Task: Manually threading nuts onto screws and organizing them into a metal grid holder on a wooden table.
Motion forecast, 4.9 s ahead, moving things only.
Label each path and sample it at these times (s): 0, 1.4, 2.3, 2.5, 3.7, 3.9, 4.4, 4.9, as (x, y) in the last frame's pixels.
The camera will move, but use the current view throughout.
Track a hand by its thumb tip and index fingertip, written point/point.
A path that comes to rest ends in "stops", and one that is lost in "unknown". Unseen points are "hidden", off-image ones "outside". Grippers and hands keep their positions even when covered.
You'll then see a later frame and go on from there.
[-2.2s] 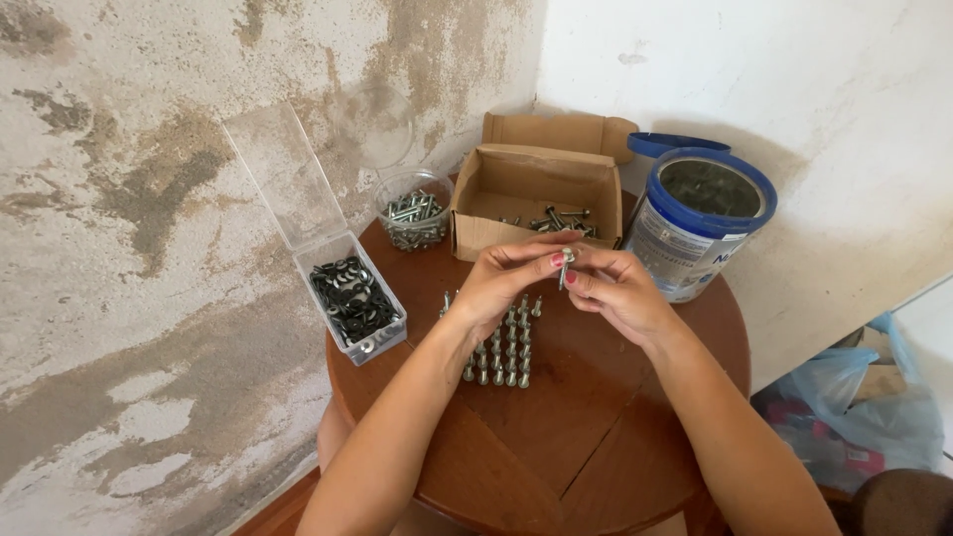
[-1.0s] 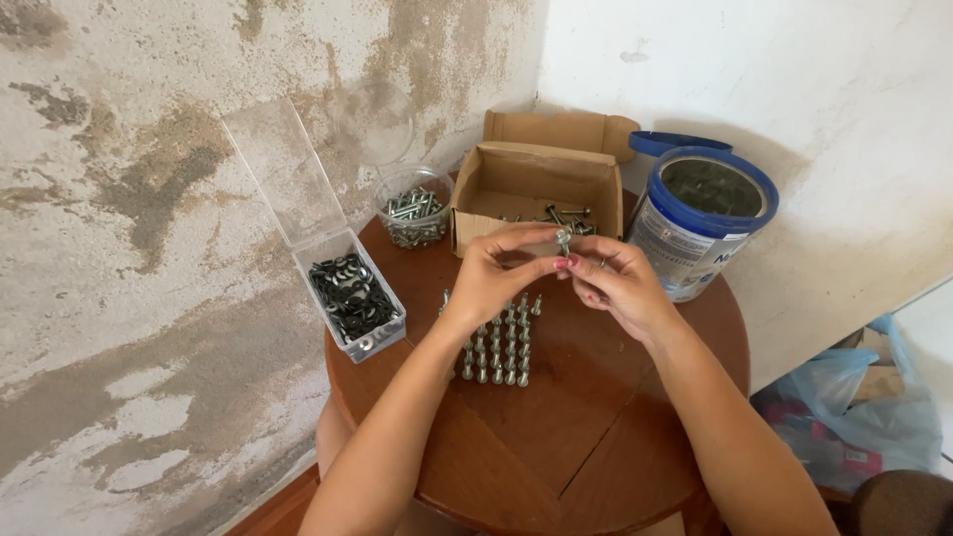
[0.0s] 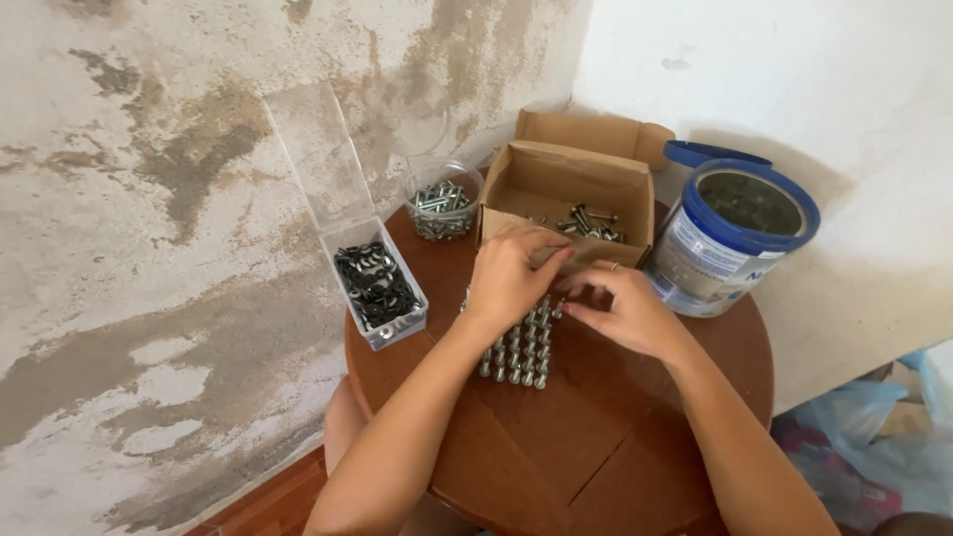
silver hex-head screw: (558, 310) (557, 290) (557, 287) (558, 286) (574, 262) stops
black and silver washer: hidden hidden (375, 239) (393, 238) (557, 260) stops
left hand: (568, 251)/(568, 244) (379, 277)/(375, 270) (387, 256)/(378, 231) (391, 244)/(389, 221) (561, 267)/(562, 250) stops
right hand: (565, 311)/(561, 290) (561, 301)/(553, 290) (556, 299)/(549, 290) (557, 298)/(547, 289) (585, 266)/(583, 252) (581, 266)/(588, 243) (591, 269)/(587, 262) (594, 261)/(581, 254)

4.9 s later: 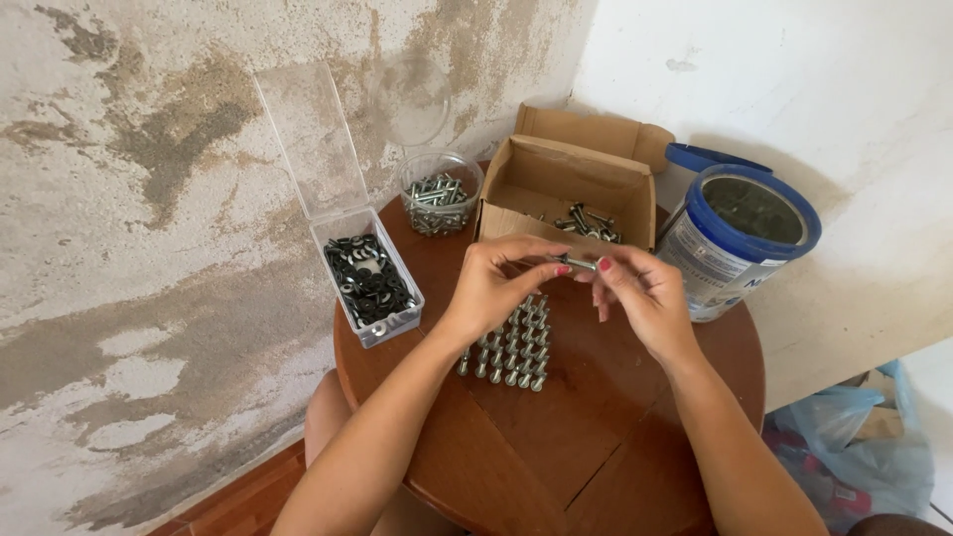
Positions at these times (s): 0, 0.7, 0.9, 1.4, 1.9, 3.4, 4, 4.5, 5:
black and silver washer: (564, 261) (563, 264) (567, 265) (564, 262) (565, 264) (568, 269) (569, 269) (574, 279) (574, 277)
left hand: (563, 267)/(567, 246) (564, 269)/(567, 250) (568, 273)/(571, 253) (564, 270)/(567, 252) (566, 269)/(569, 252) (572, 279)/(573, 259) (573, 281)/(571, 259) stops
right hand: (603, 261)/(589, 254) (598, 272)/(593, 267) (600, 265)/(586, 277) (593, 270)/(590, 262) (598, 267)/(596, 266) (588, 279)/(589, 269) (588, 277)/(592, 260) (597, 278)/(594, 280) (587, 281)/(594, 257)

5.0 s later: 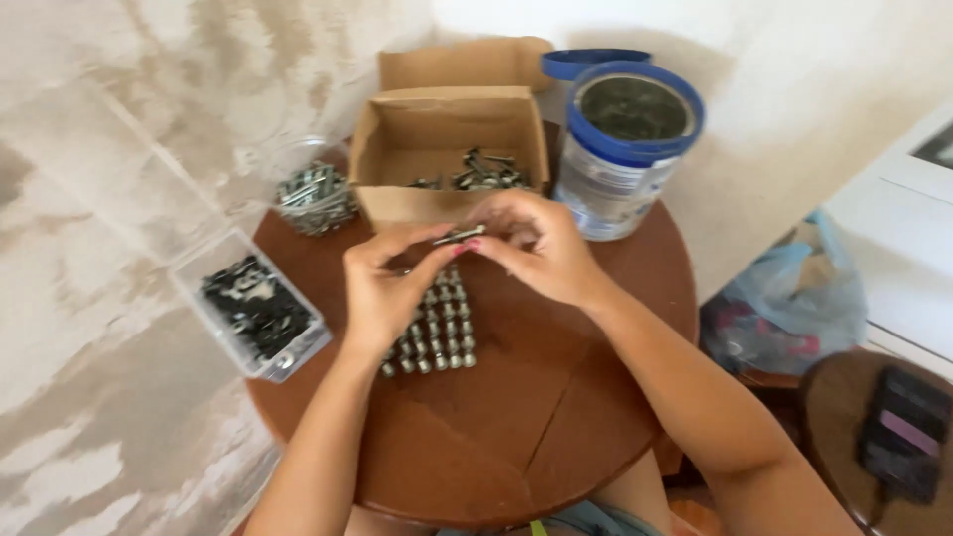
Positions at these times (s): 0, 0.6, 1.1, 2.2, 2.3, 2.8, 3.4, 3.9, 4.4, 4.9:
left hand: (460, 248)/(448, 228) (453, 248)/(445, 226) (451, 248)/(443, 228) (454, 246)/(446, 225) (455, 244)/(447, 225) (466, 246)/(452, 224) (475, 251)/(468, 230) (454, 243)/(446, 220) (463, 251)/(454, 227) (450, 245)/(444, 223)
right hand: (471, 237)/(473, 208) (471, 223)/(471, 231) (466, 228)/(462, 227) (472, 223)/(464, 240) (473, 232)/(468, 226) (476, 244)/(477, 225) (475, 224)/(481, 259) (467, 241)/(465, 213) (476, 218)/(477, 248) (468, 234)/(463, 228)

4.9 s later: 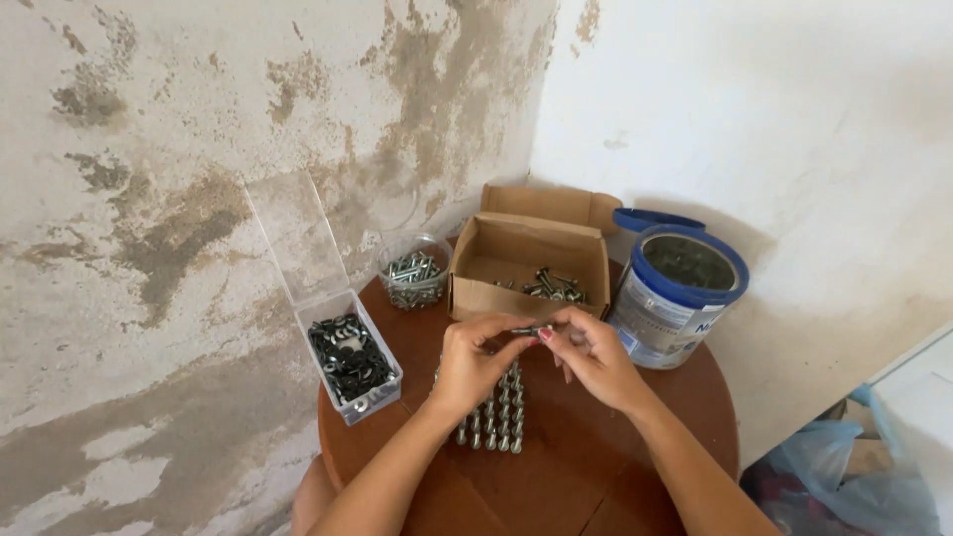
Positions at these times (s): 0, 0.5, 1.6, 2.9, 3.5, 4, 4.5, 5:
left hand: (536, 340)/(535, 321) (545, 348)/(547, 328) (543, 344)/(544, 325) (540, 343)/(539, 323) (543, 350)/(545, 332) (534, 324)/(530, 289) (540, 339)/(532, 295) (540, 346)/(538, 312)
right hand: (548, 336)/(543, 331) (550, 321)/(554, 366) (552, 318)/(547, 357) (545, 335)/(541, 335) (548, 321)/(559, 369) (553, 330)/(550, 342) (541, 341)/(524, 345) (538, 352)/(533, 349)

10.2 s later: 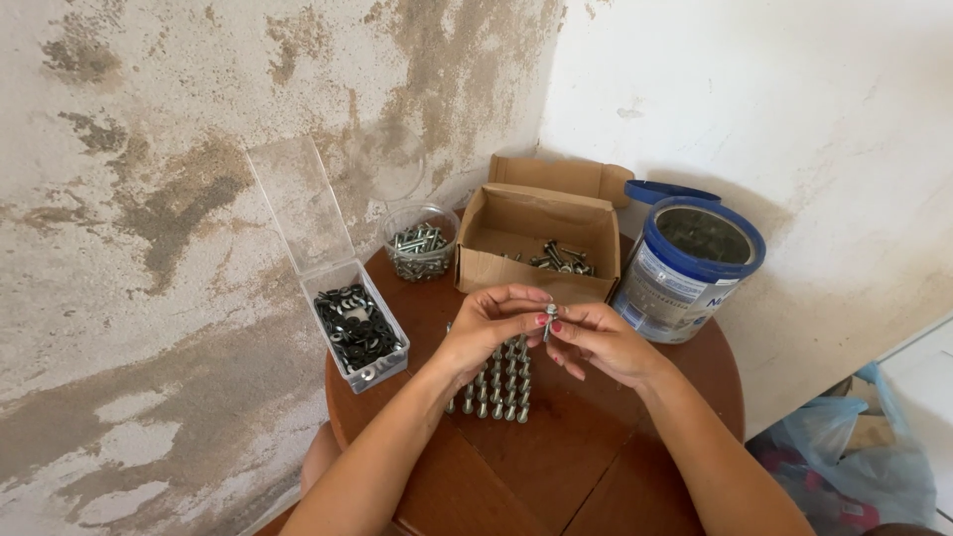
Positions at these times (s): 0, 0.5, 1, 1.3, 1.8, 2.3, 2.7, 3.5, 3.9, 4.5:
silver hex-head screw: (549, 322) (548, 316) (545, 319) (548, 319) (546, 322) (542, 313) (540, 310) (526, 329) stops
black and silver washer: (551, 313) (548, 311) (546, 309) (548, 311) (548, 310) (543, 307) (537, 299) (526, 335) stops
left hand: (549, 321)/(550, 297) (550, 319)/(549, 293) (547, 317)/(545, 293) (548, 318)/(546, 293) (550, 317)/(546, 292) (548, 317)/(541, 286) (544, 309)/(531, 281) (523, 291)/(520, 277) (523, 288)/(518, 275) (400, 259)/(397, 245)
right hand: (548, 323)/(529, 322) (541, 325)/(540, 325) (547, 321)/(528, 314) (544, 329)/(534, 320) (544, 328)/(531, 324) (539, 325)/(534, 325) (543, 320)/(540, 322) (533, 330)/(522, 323) (532, 329)/(521, 325) (532, 337)/(526, 324)

